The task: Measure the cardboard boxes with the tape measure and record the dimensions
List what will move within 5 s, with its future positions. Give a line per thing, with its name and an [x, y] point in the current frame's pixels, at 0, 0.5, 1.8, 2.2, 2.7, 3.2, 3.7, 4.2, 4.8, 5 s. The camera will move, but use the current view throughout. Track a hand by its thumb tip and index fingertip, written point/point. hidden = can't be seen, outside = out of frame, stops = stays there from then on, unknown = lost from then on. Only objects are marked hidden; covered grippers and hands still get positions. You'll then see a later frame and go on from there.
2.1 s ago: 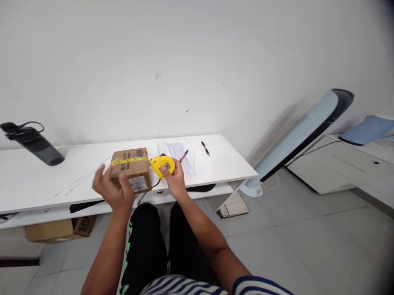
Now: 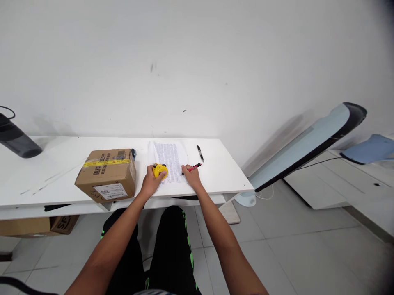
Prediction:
small cardboard box with yellow tape and white label: [106, 175] [106, 175] [106, 175] [106, 175] [106, 175] [114, 186] [124, 186] [124, 181] [131, 183] [128, 183]
yellow tape measure: [161, 171] [160, 171] [161, 171] [162, 174] [161, 180] [98, 163] [85, 168] [140, 167] [89, 168] [99, 159]
red pen: [193, 168] [192, 168] [192, 167] [193, 170] [170, 171] stops
left hand: [165, 172]/[156, 167] [165, 172]/[156, 167] [166, 175]/[158, 168] [166, 175]/[158, 169] [168, 187]/[161, 178] [64, 196]/[68, 176] [85, 186]/[80, 173] [80, 184]/[86, 172] [100, 185]/[89, 176] [89, 183]/[82, 175]
right hand: [183, 166]/[187, 174] [182, 167]/[187, 174] [184, 166]/[187, 174] [183, 165]/[185, 173] [181, 170]/[187, 160] [86, 174]/[105, 152] [79, 175]/[89, 159] [135, 174]/[142, 160] [84, 176]/[95, 161] [87, 163]/[105, 152]

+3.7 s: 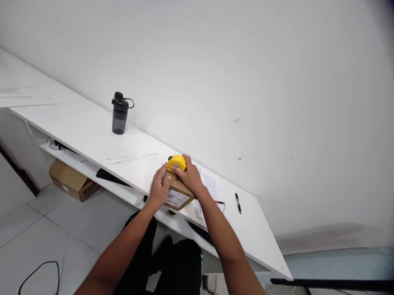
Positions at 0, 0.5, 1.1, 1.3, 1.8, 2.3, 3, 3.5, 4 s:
small cardboard box with yellow tape and white label: [177, 190] [179, 186] [182, 191] [180, 190] [178, 189] [179, 187] [181, 190] [177, 192] [164, 184]
yellow tape measure: [177, 164] [212, 186] [185, 168] [193, 164] [191, 162] [202, 192] [207, 206] [193, 168] [186, 173]
left hand: [169, 177]/[166, 165] [168, 174]/[172, 167] [181, 183]/[169, 170] [177, 178]/[166, 166] [179, 172]/[177, 162] [179, 172]/[185, 161] [181, 170]/[189, 168] [180, 169]/[186, 162] [152, 172]/[152, 165]
right hand: [174, 168]/[179, 158] [207, 190]/[212, 180] [183, 173]/[187, 164] [190, 164]/[196, 161] [188, 164]/[197, 154] [198, 195]/[208, 182] [202, 210]/[214, 197] [190, 171]/[200, 160] [186, 176]/[190, 167]

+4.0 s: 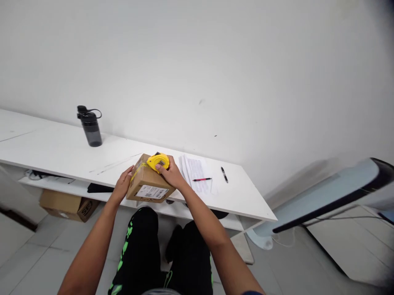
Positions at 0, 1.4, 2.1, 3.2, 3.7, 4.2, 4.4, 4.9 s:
small cardboard box with yellow tape and white label: [150, 180] [148, 184] [153, 185] [152, 181] [151, 180] [152, 180] [150, 176] [157, 162]
yellow tape measure: [159, 162] [132, 165] [136, 163] [162, 171] [177, 171] [141, 163] [156, 164] [189, 199]
left hand: [132, 172]/[132, 166] [136, 177]/[131, 167] [138, 176]/[131, 168] [137, 176]/[134, 168] [136, 174]/[134, 170] [135, 172]/[130, 167] [137, 169]/[133, 164] [174, 182]/[162, 165]
right hand: [157, 165]/[162, 157] [132, 170]/[127, 155] [135, 167]/[130, 155] [164, 175]/[157, 164] [176, 177]/[172, 163] [140, 170]/[139, 152] [154, 172]/[160, 154] [196, 197]/[187, 196]

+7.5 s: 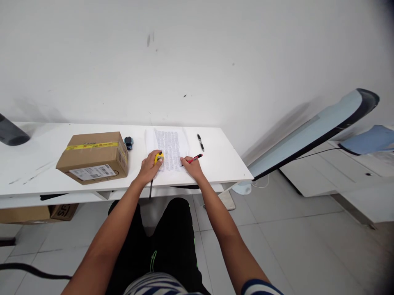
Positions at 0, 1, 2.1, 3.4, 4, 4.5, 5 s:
small cardboard box with yellow tape and white label: [93, 157] [93, 157] [93, 157] [100, 174] [100, 173] [100, 167] [95, 175]
yellow tape measure: [158, 157] [157, 161] [155, 159] [53, 154] [67, 152] [124, 149] [70, 162]
red pen: [194, 159] [194, 157] [172, 160] stops
left hand: [160, 159]/[161, 152] [160, 157]/[161, 153] [160, 159]/[158, 152] [68, 170]/[59, 158] [68, 169]/[67, 157] [68, 167]/[67, 156] [84, 179]/[58, 175]
right hand: [182, 159]/[187, 166] [183, 158]/[189, 165] [186, 153]/[192, 146] [48, 162]/[55, 136] [61, 161]/[65, 140] [118, 157]/[124, 140] [64, 173]/[67, 151]

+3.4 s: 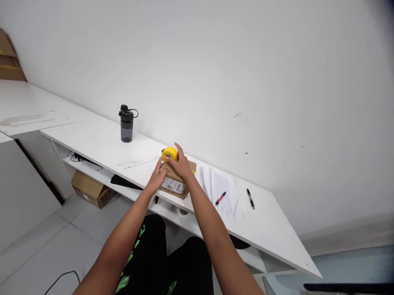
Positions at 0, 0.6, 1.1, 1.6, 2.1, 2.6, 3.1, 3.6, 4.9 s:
yellow tape measure: [170, 155] [177, 157] [209, 172] [179, 165] [176, 156] [169, 156] [195, 175] [202, 186] [197, 182]
left hand: [168, 168]/[162, 157] [169, 167]/[167, 159] [170, 166]/[168, 158] [178, 179]/[164, 168] [164, 160]/[160, 155] [165, 160]/[163, 156] [167, 162]/[168, 157] stops
right hand: [168, 158]/[175, 145] [174, 161]/[178, 150] [205, 176]/[209, 165] [175, 170]/[179, 157] [173, 156]/[180, 152] [166, 157]/[171, 150] [191, 180]/[197, 168] [198, 190]/[205, 179] [191, 185]/[200, 174]

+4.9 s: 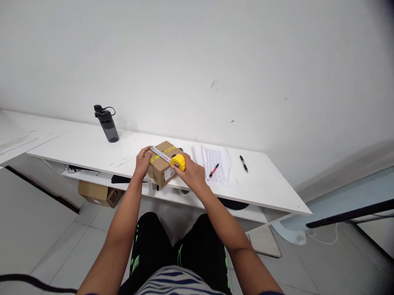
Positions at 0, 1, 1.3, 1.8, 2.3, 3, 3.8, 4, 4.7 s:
small cardboard box with yellow tape and white label: [163, 164] [169, 178] [167, 172] [175, 173] [176, 172] [179, 169] stops
yellow tape measure: [179, 162] [168, 153] [192, 147] [169, 150] [169, 153] [205, 160] [209, 161] [218, 166] [207, 158]
left hand: [150, 152]/[151, 147] [156, 161]/[155, 154] [150, 162]/[146, 157] [158, 160]/[159, 158] unknown
right hand: [173, 166]/[181, 154] [166, 156]/[171, 147] [188, 147]/[192, 144] [167, 154]/[172, 144] [169, 158]/[165, 145] [205, 167]/[202, 155] [209, 168]/[211, 150] [215, 170]/[221, 153] [208, 163]/[215, 151]

